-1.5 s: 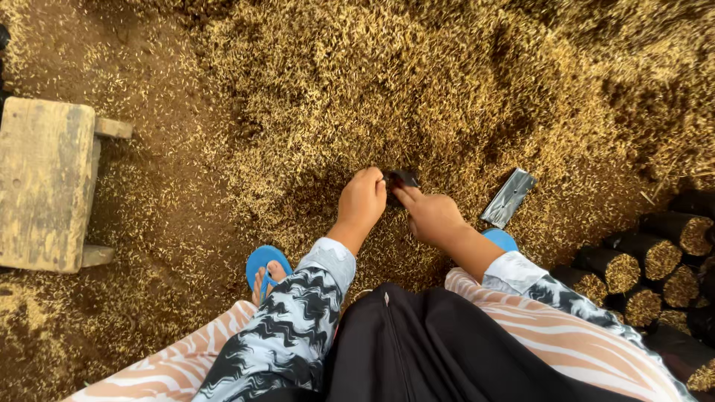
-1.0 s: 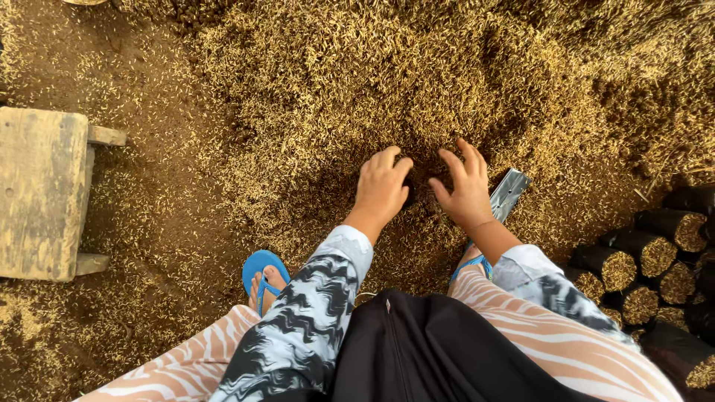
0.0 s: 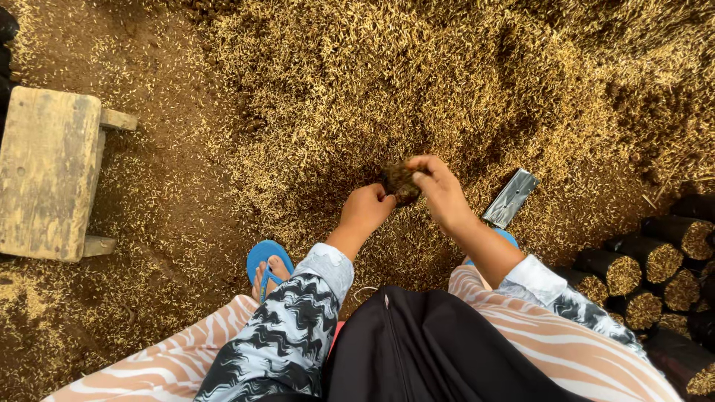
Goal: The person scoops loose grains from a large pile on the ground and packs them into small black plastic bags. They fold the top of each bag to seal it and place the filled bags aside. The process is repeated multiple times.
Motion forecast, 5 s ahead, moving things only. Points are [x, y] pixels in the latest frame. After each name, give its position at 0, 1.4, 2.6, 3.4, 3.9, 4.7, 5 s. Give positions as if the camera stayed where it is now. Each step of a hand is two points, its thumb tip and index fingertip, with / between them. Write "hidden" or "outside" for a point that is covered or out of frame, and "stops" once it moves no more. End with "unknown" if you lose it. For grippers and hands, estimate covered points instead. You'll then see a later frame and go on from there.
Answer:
left hand: [392, 200]/[382, 206] [388, 186]/[376, 194] [394, 192]/[377, 194] [394, 187]/[376, 197] [384, 189]/[377, 192] [393, 180]/[385, 176] [386, 182]/[380, 181]
right hand: [418, 178]/[409, 168] [462, 145]/[467, 138] [423, 213]/[404, 196] [466, 161]/[466, 147] [415, 191]/[405, 180] [413, 178]/[414, 167] [398, 181]/[403, 176]

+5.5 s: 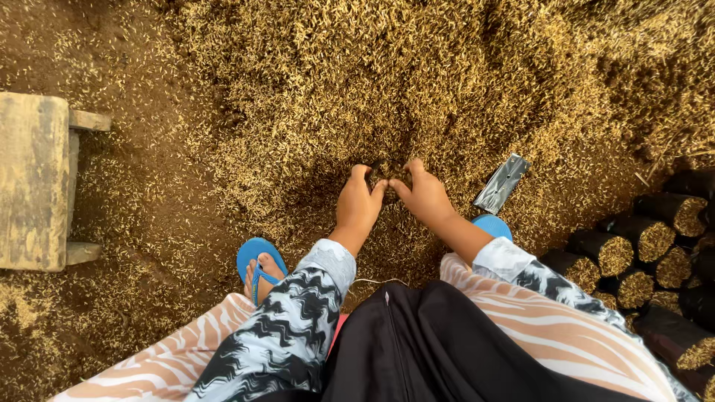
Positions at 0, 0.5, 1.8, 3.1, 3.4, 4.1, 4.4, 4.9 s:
small black plastic bag: [385, 181] [388, 174] [389, 174] [635, 175] [705, 208] [710, 207] [710, 231] [710, 231]
left hand: [386, 182]/[368, 172] [377, 180]/[364, 193] [383, 168]/[376, 161] [493, 160]/[499, 163] [518, 165]/[523, 171] [512, 164]/[517, 171] [499, 160]/[505, 166] [463, 168]/[465, 171]
right hand: [390, 184]/[408, 170] [440, 172]/[436, 160] [389, 209]/[396, 162] [631, 191]/[675, 155] [701, 221]/outside [660, 212]/outside [663, 194]/outside [497, 162]/[516, 162]

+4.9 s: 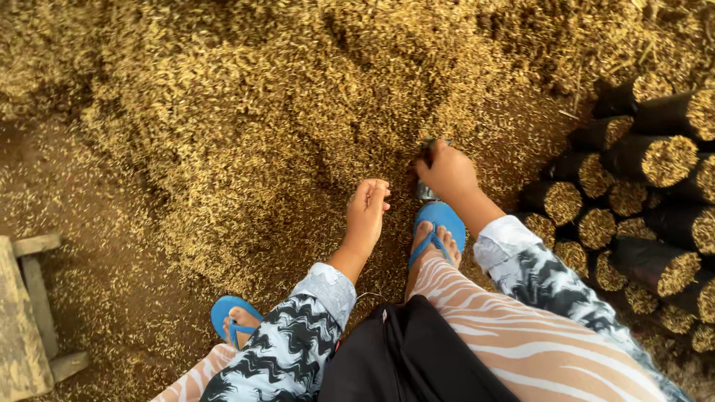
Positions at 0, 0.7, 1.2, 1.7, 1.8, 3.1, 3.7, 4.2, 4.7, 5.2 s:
small black plastic bag: hidden hidden [379, 188] [450, 148] [457, 148] [414, 159] [376, 160] [364, 177] [360, 177] [371, 186]
stack of flat black plastic bags: [428, 171] [377, 178] [367, 185] [417, 179] [430, 179] [444, 175] stops
left hand: [381, 185]/[387, 186] [384, 200]/[372, 179] [373, 192]/[373, 198] [406, 179]/[394, 167] [424, 173]/[406, 150] [369, 164]/[367, 167] [362, 166]/[354, 158] [355, 181]/[349, 170] [350, 189]/[342, 171] [345, 176]/[337, 173]
right hand: [417, 165]/[437, 156] [374, 180]/[383, 178] [384, 184]/[383, 186] [458, 145]/[462, 146] [461, 146]/[469, 145] [426, 157]/[427, 148] [394, 174]/[401, 160] [367, 188]/[367, 164] [377, 172]/[374, 157] [396, 180]/[385, 151]

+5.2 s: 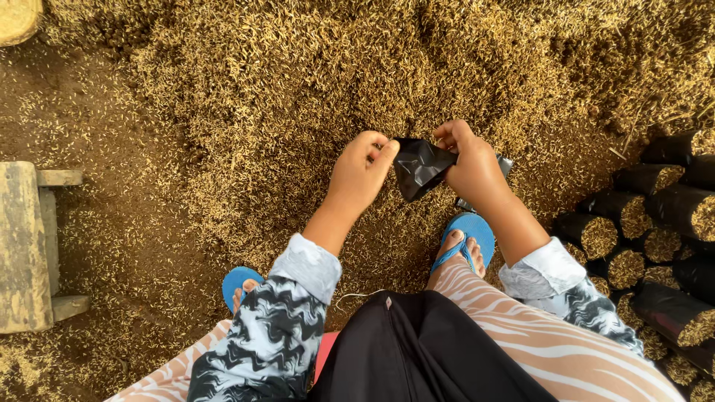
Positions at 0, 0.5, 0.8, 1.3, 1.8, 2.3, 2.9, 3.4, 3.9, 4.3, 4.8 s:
small black plastic bag: [420, 166] [404, 173] [410, 173] [411, 171] [411, 161] [423, 171] [416, 172] [411, 166] [421, 175] stops
left hand: [401, 150]/[390, 147] [380, 150]/[380, 151] [379, 154]/[379, 156] [381, 159]/[382, 165] [376, 154]/[376, 159] [398, 157]/[393, 142] [394, 141]/[383, 158] [383, 153]/[386, 152] [394, 159]/[386, 161] [392, 165]/[385, 149] [390, 176]/[392, 174]
right hand: [443, 167]/[441, 135] [435, 170]/[431, 151] [436, 165]/[441, 157] [437, 159]/[447, 153] [456, 143]/[455, 146] [442, 144]/[429, 155] [402, 202]/[400, 186] [398, 208]/[399, 178] [422, 168]/[413, 163] [438, 151]/[417, 155] [443, 148]/[419, 155]

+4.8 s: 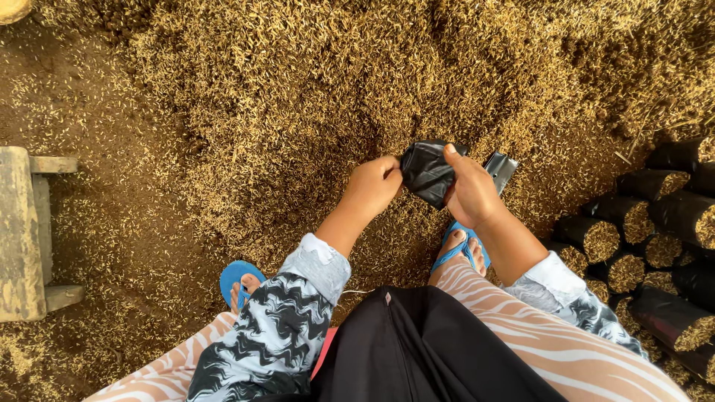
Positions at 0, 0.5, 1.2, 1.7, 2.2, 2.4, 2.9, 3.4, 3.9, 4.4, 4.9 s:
small black plastic bag: [430, 171] [403, 165] [366, 198] [375, 191] [370, 194] [370, 189] [375, 191] [374, 190] [373, 187] [364, 195] [368, 196]
left hand: [397, 173]/[399, 171] [410, 186]/[399, 168] [354, 193]/[348, 192] [366, 186]/[359, 182] [359, 189]/[354, 189] [356, 191]/[350, 184] [357, 189]/[347, 182] [373, 204]/[365, 219] [366, 205]/[366, 214] [355, 206]/[353, 214] [358, 205]/[349, 210]
right hand: [452, 147]/[428, 154] [414, 151]/[385, 164] [395, 188]/[383, 174] [396, 151]/[390, 146] [382, 181]/[389, 162] [384, 187]/[385, 174] [388, 165]/[378, 138] [379, 187]/[375, 171] [389, 191]/[391, 177] [401, 187]/[402, 158] [397, 171]/[396, 164]

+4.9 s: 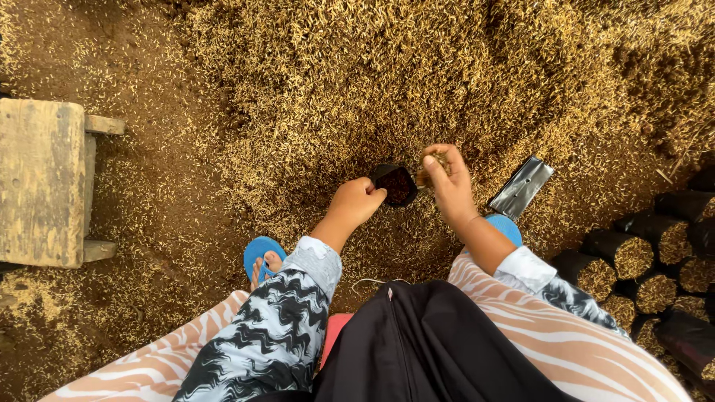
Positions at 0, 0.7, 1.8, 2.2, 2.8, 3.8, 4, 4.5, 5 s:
small black plastic bag: [394, 185] [391, 184] [394, 190] [407, 187] [396, 178] [397, 181] [409, 183] [396, 179] [392, 176]
left hand: [383, 193]/[373, 198] [388, 205]/[382, 209] [374, 181]/[370, 182] [392, 172]/[393, 168] [384, 177]/[380, 169] [385, 180]/[380, 172] [405, 167]/[406, 162] [384, 187]/[368, 193] [400, 192]/[408, 210]
right hand: [427, 162]/[426, 156] [402, 231]/[393, 196] [413, 212]/[410, 195] [413, 202]/[424, 197] [406, 212]/[397, 185] [427, 191]/[414, 185] [434, 163]/[433, 139] [434, 165]/[441, 160] [409, 169]/[400, 163]

